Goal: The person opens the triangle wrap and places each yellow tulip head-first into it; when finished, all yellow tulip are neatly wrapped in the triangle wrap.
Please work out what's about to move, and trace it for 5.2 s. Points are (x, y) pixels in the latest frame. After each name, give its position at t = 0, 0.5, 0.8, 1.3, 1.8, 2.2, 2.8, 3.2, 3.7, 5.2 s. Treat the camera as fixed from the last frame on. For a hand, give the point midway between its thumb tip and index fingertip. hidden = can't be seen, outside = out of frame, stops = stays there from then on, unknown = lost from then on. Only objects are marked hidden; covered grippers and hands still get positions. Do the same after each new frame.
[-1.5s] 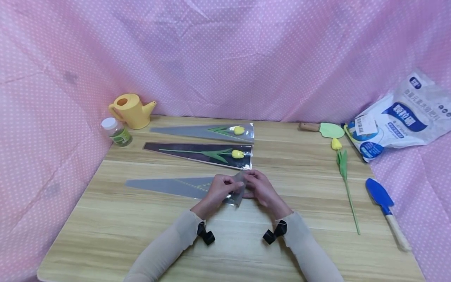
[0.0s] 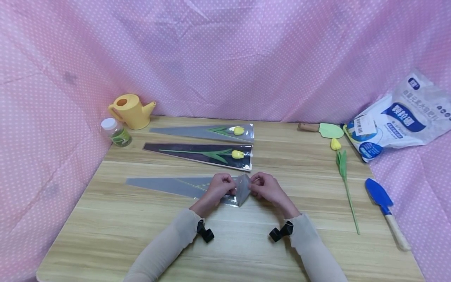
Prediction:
yellow tulip with green stem: (345, 180) (345, 180) (345, 180) (345, 180) (345, 180) (345, 180) (345, 180) (342, 180) (337, 178) (318, 166)
right hand: (248, 185) (257, 175) (285, 165) (323, 163) (350, 175) (350, 184) (348, 187) (345, 186) (337, 181) (314, 169)

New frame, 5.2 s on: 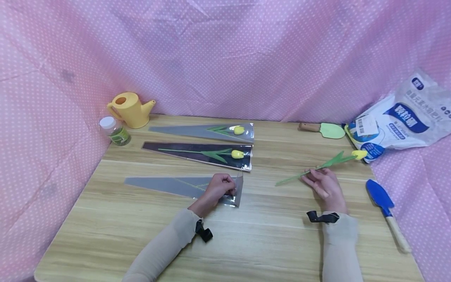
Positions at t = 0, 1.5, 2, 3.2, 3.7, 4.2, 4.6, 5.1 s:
yellow tulip with green stem: (319, 168) (299, 159) (292, 160) (278, 164) (277, 165) (260, 170) (252, 172) (250, 173)
left hand: (233, 188) (234, 187) (234, 187) (239, 176) stops
right hand: (314, 169) (288, 161) (280, 163) (263, 167) (276, 159) (262, 166) (253, 171) (251, 173)

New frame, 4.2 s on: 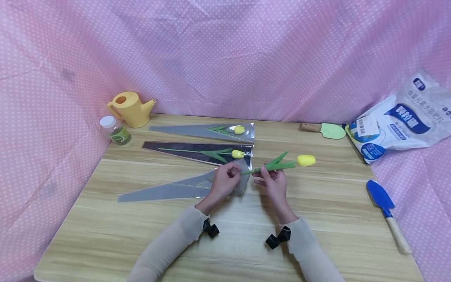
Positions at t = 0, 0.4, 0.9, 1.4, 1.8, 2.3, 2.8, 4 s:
yellow tulip with green stem: (260, 170) (253, 172) (250, 174) (247, 172) (245, 170) (237, 173) (235, 174) (233, 172)
right hand: (263, 167) (254, 172) (251, 173) (258, 168) (265, 166) (255, 171) (252, 173) (260, 171)

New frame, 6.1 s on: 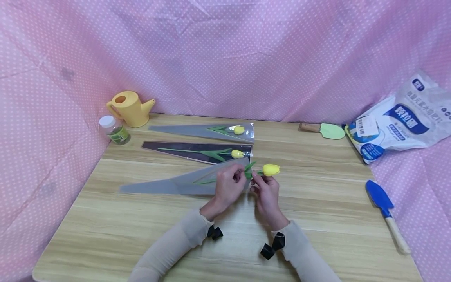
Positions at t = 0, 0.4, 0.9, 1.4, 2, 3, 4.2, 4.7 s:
grey translucent triangle wrap: (192, 183) (195, 182) (198, 180) stops
yellow tulip with green stem: (229, 177) (226, 178) (229, 175) (233, 175) (231, 173) (225, 174) (219, 175) (213, 176)
left hand: (243, 173) (245, 175) (235, 163) (231, 176) (227, 171) stops
right hand: (253, 174) (250, 176) (254, 173) (258, 171) (268, 163) (268, 165) (263, 170) (259, 173)

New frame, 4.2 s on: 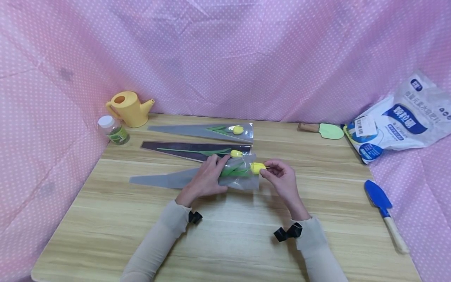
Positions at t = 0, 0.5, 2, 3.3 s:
yellow tulip with green stem: (218, 175) (212, 176) (203, 178) (200, 181)
right hand: (262, 170) (258, 172) (246, 181) (245, 186)

